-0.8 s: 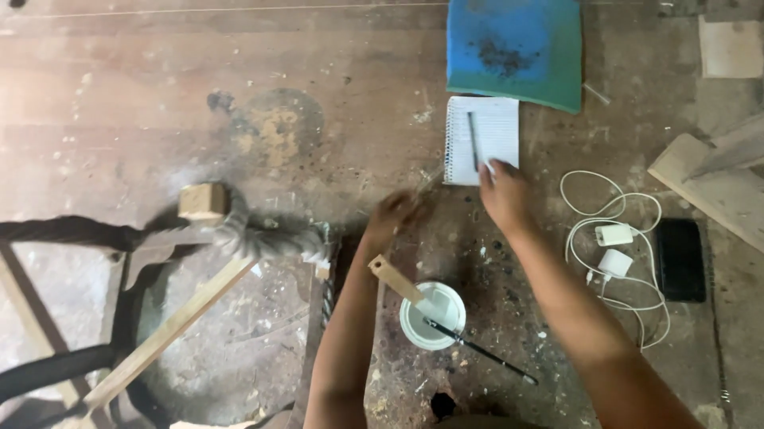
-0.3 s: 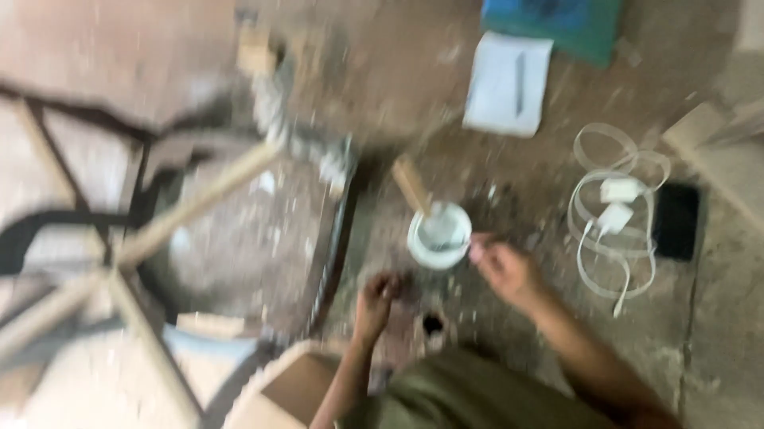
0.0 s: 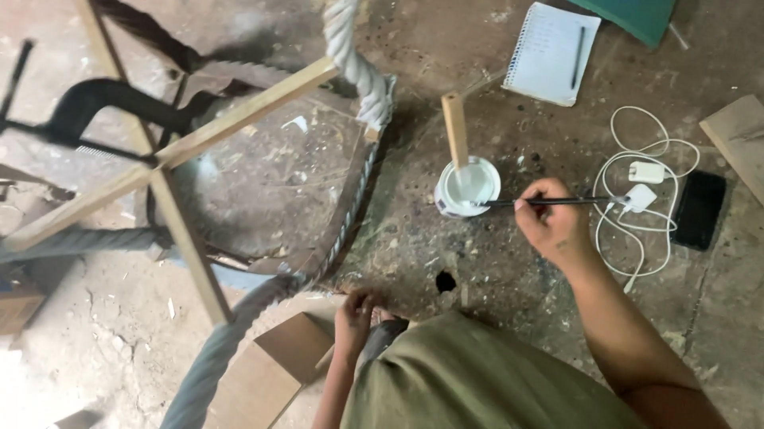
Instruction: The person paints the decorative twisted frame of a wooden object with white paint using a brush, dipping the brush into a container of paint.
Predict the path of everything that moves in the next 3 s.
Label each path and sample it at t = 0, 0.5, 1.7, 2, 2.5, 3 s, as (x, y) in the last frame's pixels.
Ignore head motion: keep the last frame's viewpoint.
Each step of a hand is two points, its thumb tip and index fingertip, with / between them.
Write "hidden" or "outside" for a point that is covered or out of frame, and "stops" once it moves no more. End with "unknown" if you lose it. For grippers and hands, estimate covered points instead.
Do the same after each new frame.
long black paintbrush: (549, 201) (573, 227) (431, 254) (390, 273) (380, 273) (371, 289)
left hand: (370, 299)/(373, 293) (351, 385)/(348, 388) (315, 395)/(311, 389) (309, 407)/(303, 396) (297, 410)/(296, 399) (296, 391)/(292, 390)
right hand: (520, 204)/(525, 200) (558, 220)/(549, 216) (443, 256)/(431, 247) (392, 270)/(384, 263) (383, 276)/(378, 270) (370, 289)/(363, 282)

